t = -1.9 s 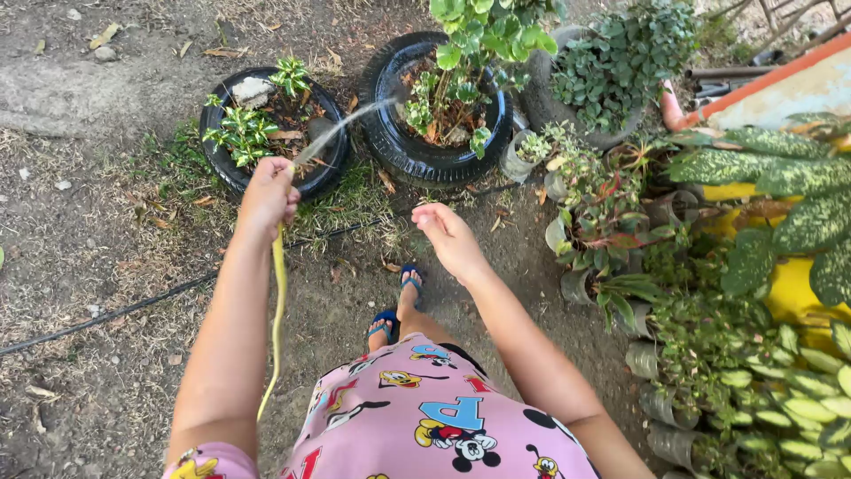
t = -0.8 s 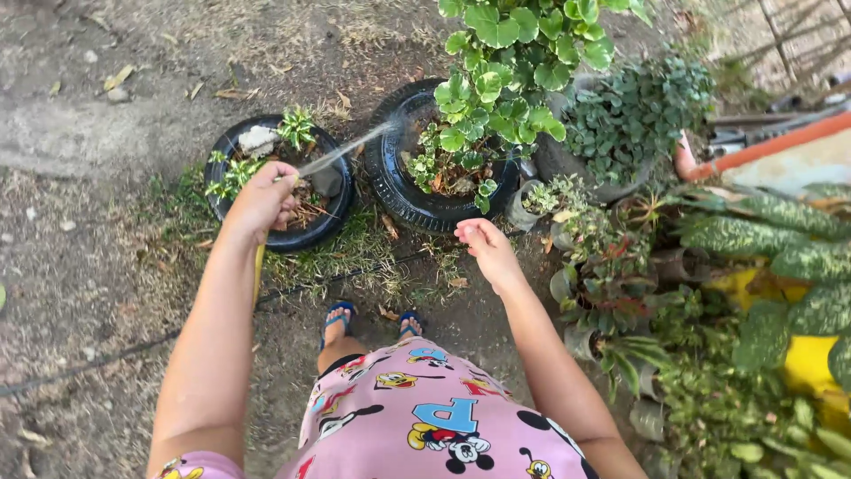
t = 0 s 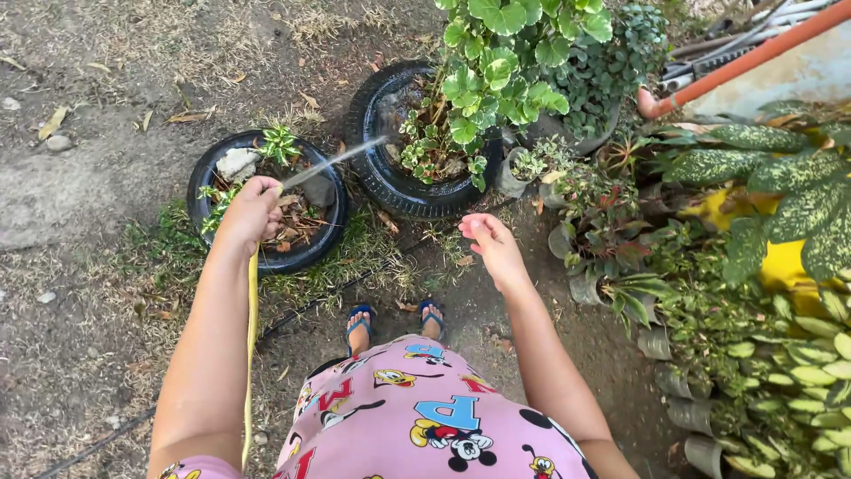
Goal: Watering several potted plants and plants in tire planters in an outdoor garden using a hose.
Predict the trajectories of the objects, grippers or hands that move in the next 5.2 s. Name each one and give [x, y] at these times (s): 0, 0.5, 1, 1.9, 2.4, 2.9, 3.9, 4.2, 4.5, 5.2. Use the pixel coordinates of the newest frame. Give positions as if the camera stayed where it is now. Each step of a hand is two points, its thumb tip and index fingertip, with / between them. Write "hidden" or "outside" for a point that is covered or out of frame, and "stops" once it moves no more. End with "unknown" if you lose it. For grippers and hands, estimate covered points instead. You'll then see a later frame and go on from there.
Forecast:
yellow garden hose: [253, 299] [248, 293] [269, 284] [426, 310] [479, 331] [501, 337] [461, 148] [497, 187] [509, 248] [522, 295]
left hand: [278, 189]/[281, 190] [277, 163]/[278, 165] [314, 189]/[315, 190] [466, 250]/[469, 242] [519, 253]/[519, 248] [544, 257]/[543, 253] outside [593, 81]/[585, 79] [544, 184]/[542, 187] [546, 229]/[543, 229]
right hand: [475, 222]/[465, 221] [465, 226]/[455, 225] [462, 240]/[454, 237] [563, 269]/[552, 264] [626, 290]/[614, 285] [632, 289]/[620, 284] [648, 275]/[637, 268] [660, 274]/[646, 268] [663, 267]/[649, 262] [671, 271]/[657, 267]

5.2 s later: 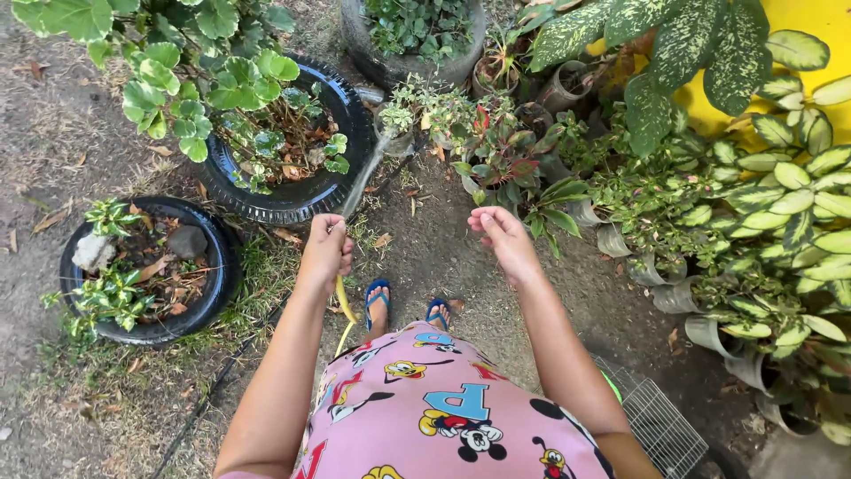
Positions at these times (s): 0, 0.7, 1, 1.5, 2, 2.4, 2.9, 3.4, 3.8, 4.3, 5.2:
yellow garden hose: [343, 299] [351, 315] [351, 318] [352, 325] [354, 324] [353, 320] [357, 318] [365, 318] [392, 321] [396, 309] [376, 315]
left hand: [343, 223]/[342, 224] [345, 240]/[344, 239] [351, 243]/[351, 240] [360, 245]/[361, 242] [362, 240]/[364, 236] [363, 237]/[363, 232] [362, 234]/[364, 229] [382, 236]/[384, 230] [429, 246]/[429, 241] [405, 218]/[404, 215] [377, 234]/[377, 229]
right hand: [484, 215]/[474, 214] [484, 221]/[474, 220] [485, 221]/[475, 220] [485, 223]/[474, 222] [488, 222]/[478, 221] [490, 225]/[478, 224] [494, 228]/[483, 226] [500, 232]/[489, 229] [526, 245]/[515, 242] [535, 247]/[524, 242] [514, 235]/[503, 232]

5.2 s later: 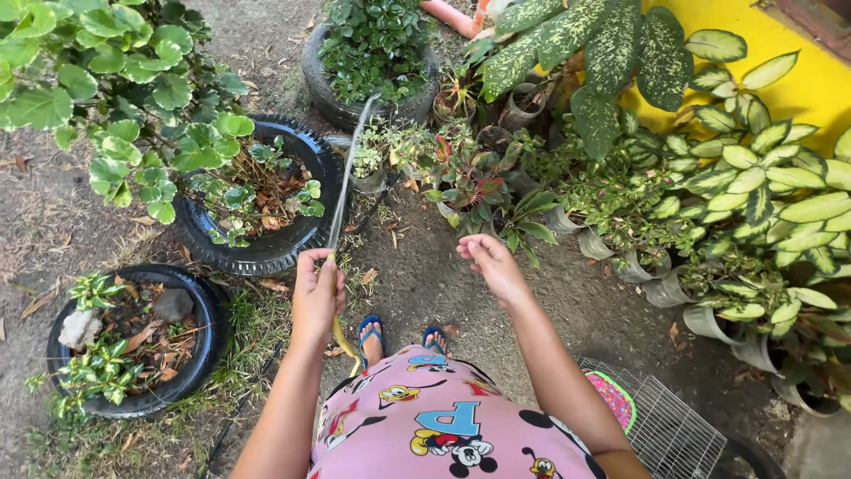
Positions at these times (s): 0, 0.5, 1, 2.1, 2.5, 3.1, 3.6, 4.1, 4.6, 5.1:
yellow garden hose: [342, 339] [346, 344] [345, 346] [343, 348] [343, 348] [337, 348] [332, 351] [328, 349] stops
left hand: [332, 261]/[333, 256] [336, 269]/[337, 261] [337, 270]/[338, 264] [336, 272]/[338, 266] [330, 272]/[331, 266] [319, 272]/[318, 265] [310, 271]/[309, 266] [305, 270]/[304, 265] stops

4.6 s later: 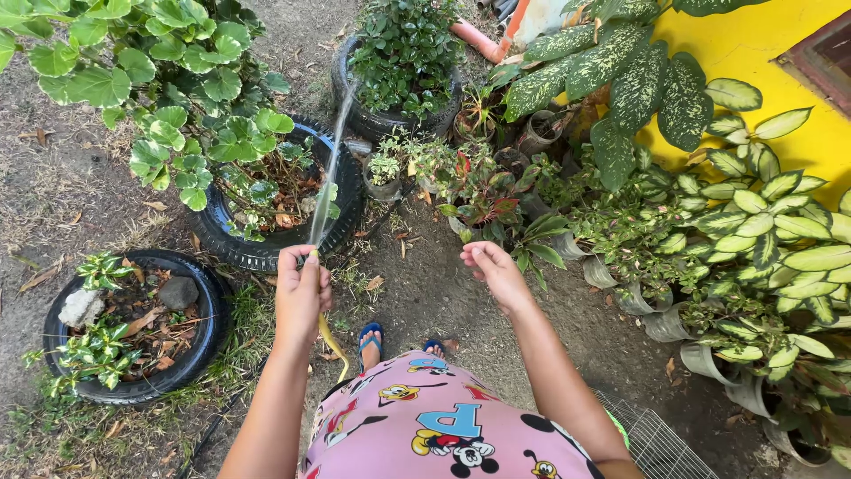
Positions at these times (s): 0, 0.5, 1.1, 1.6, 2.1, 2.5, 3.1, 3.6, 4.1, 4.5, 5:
yellow garden hose: [328, 338] [329, 336] [328, 335] [328, 335] [327, 334] [328, 334] [328, 336] [328, 335] [332, 336] [346, 339] [347, 338]
left hand: [314, 257]/[314, 252] [315, 256]/[315, 251] [316, 257]/[315, 252] [314, 257]/[314, 252] [314, 256]/[313, 251] [315, 254]/[314, 249] [315, 255]/[315, 249] [316, 255]/[316, 249] [325, 257]/[325, 250] [352, 262]/[353, 256] [350, 258]/[351, 253]

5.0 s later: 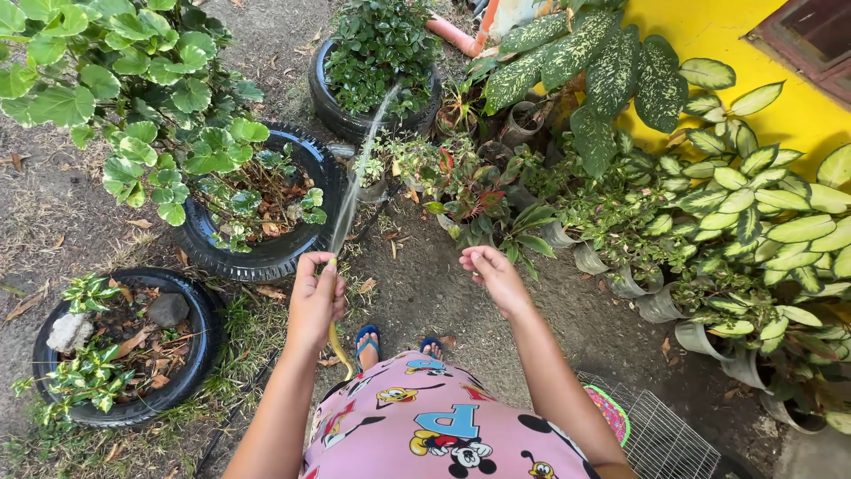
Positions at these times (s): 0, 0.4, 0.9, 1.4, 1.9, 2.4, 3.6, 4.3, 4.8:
yellow garden hose: [336, 346] [338, 345] [329, 342] [325, 339] [324, 339] [324, 340] [343, 344] [349, 335] [356, 337]
left hand: [333, 266]/[334, 260] [336, 266]/[336, 260] [320, 261]/[319, 254] [312, 258]/[310, 253] [309, 258]/[307, 253] [310, 259]/[307, 253] [356, 262]/[357, 257] [366, 258]/[367, 254] [366, 257]/[367, 253]
right hand: [474, 254]/[463, 254] [474, 254]/[464, 254] [476, 255]/[465, 254] [475, 255]/[464, 255] [476, 257]/[465, 256] [476, 257]/[466, 257] [493, 267]/[482, 266] [504, 272]/[493, 269] [504, 275]/[493, 272]

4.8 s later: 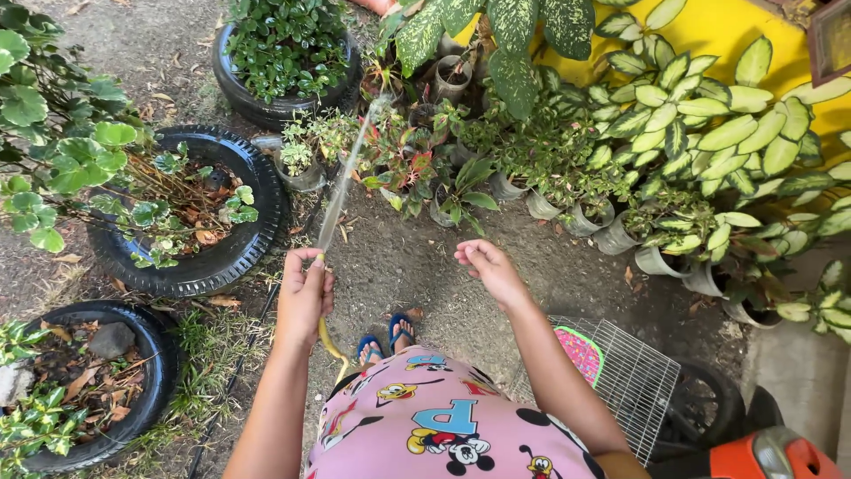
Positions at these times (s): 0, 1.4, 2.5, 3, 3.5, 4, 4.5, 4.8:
yellow garden hose: [327, 342] [400, 335] [438, 342] [440, 348] stops
left hand: [321, 260]/[322, 256] [402, 261]/[397, 256] [424, 264]/[423, 259] [432, 270]/[431, 266] stops
right hand: [468, 249]/[458, 249] [488, 249]/[479, 247] [514, 244]/[503, 244] [521, 244]/[508, 245] stops

